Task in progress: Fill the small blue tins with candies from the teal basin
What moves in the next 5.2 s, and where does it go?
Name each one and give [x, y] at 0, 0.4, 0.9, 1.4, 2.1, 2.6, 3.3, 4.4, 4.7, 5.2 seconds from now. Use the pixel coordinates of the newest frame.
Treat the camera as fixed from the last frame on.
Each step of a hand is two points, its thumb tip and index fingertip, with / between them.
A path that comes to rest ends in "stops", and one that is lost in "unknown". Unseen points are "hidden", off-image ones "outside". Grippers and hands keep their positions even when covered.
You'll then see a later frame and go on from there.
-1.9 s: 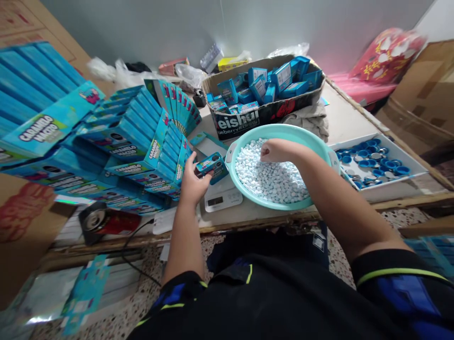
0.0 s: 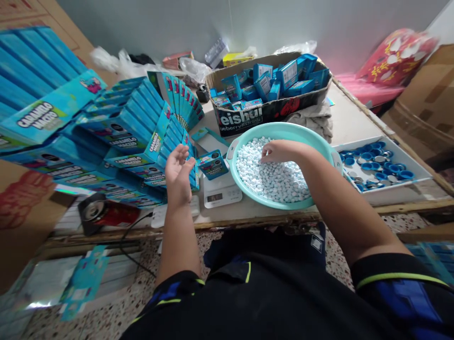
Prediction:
left hand: [193, 158]/[183, 144] [193, 159]/[184, 146] [246, 170]/[248, 160] [264, 175]/[264, 173] [266, 177]/[266, 180] [268, 180]/[272, 184] [269, 178]/[273, 177] [212, 153]/[215, 152] [212, 157]/[215, 153] [211, 152]/[208, 146]

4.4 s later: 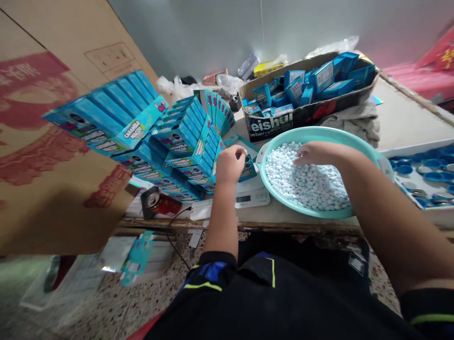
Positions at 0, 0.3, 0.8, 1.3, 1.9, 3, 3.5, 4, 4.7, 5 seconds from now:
left hand: [243, 155]/[246, 153] [242, 158]/[245, 155] [243, 153]/[240, 148] [338, 210]/[326, 200] [319, 198]/[326, 199] [320, 197]/[323, 186] [316, 193]/[322, 197] [311, 186]/[318, 189] [313, 192]/[317, 195] [281, 169]/[284, 170]

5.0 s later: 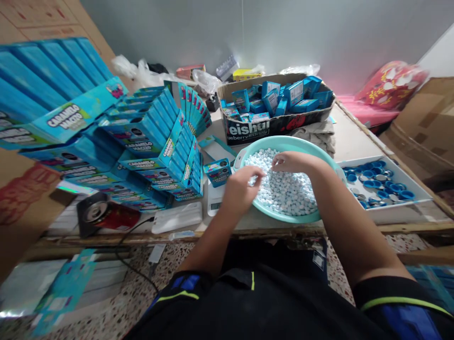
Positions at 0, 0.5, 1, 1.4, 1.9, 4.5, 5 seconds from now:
left hand: [260, 177]/[263, 178] [222, 161]/[224, 161] [229, 161]/[236, 154] [289, 194]/[286, 190] [289, 194]/[288, 190] unknown
right hand: [272, 169]/[273, 169] [270, 168]/[272, 167] [270, 169]/[271, 168] [272, 172]/[276, 172] [281, 134]/[287, 132] [355, 163]/[355, 169] [374, 159]/[369, 166]

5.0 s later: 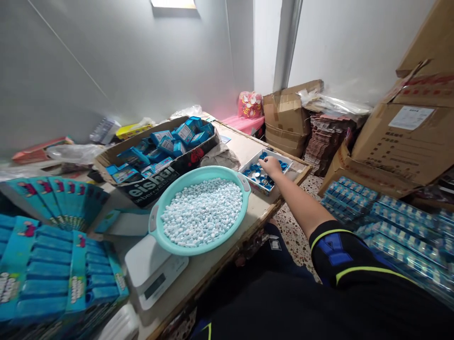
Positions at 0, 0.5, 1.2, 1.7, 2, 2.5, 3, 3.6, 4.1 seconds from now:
handful of round blue lids: [263, 161] [210, 217] [196, 238] [170, 191] [199, 173] [133, 163] [105, 199] [212, 213] [218, 223]
round blue lid: hidden hidden hidden hidden hidden hidden [107, 216] outside hidden
right hand: [260, 161]/[262, 166] [194, 218]/[208, 226] [190, 229]/[207, 244] [167, 189]/[182, 206] [192, 176]/[204, 188] [114, 140]/[148, 175] [87, 161]/[119, 195] [200, 193]/[212, 213] [205, 204]/[216, 226]

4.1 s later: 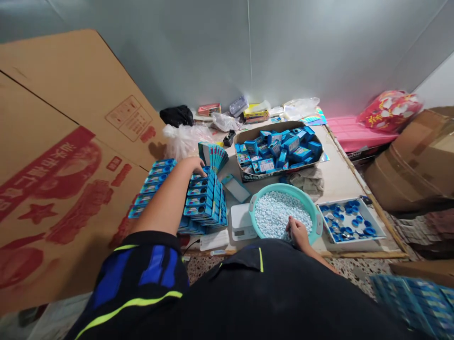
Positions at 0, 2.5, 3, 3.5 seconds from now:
handful of round blue lids: [290, 231] [286, 223] [281, 219] [280, 216]
left hand: [209, 180]/[206, 169] [203, 186]/[206, 186] [209, 192]/[206, 185] [239, 196]/[241, 193]
right hand: [289, 216]/[287, 230] [286, 211]/[288, 216] [281, 210]/[282, 214] [283, 204]/[281, 209]

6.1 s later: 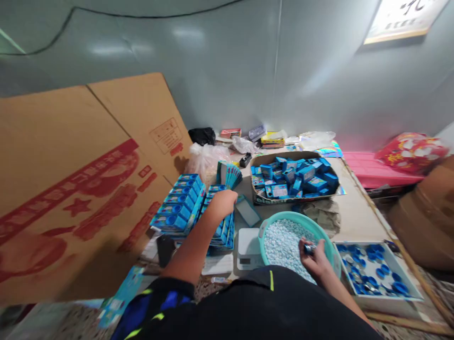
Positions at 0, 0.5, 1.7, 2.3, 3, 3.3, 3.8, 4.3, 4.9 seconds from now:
handful of round blue lids: [309, 249] [283, 238] [287, 250] [289, 250] [279, 245] [280, 244] [279, 246] [275, 244] [281, 244]
round blue lid: hidden [281, 234] [214, 207] [209, 213] [208, 224] [209, 223] hidden hidden hidden
left hand: [231, 205]/[236, 204] [277, 247]/[282, 242] [219, 206]/[219, 205] [213, 212]/[216, 209] [212, 225]/[211, 226] [213, 226]/[210, 226] [213, 228]/[208, 223] [217, 228]/[214, 216] [212, 219]/[213, 214]
right hand: [317, 238]/[311, 237] [285, 223]/[282, 233] [285, 240]/[286, 244] [286, 240]/[286, 244] [275, 237]/[276, 240] [277, 237]/[278, 240] [275, 237]/[276, 240] [271, 237]/[272, 240] [277, 236]/[279, 239]

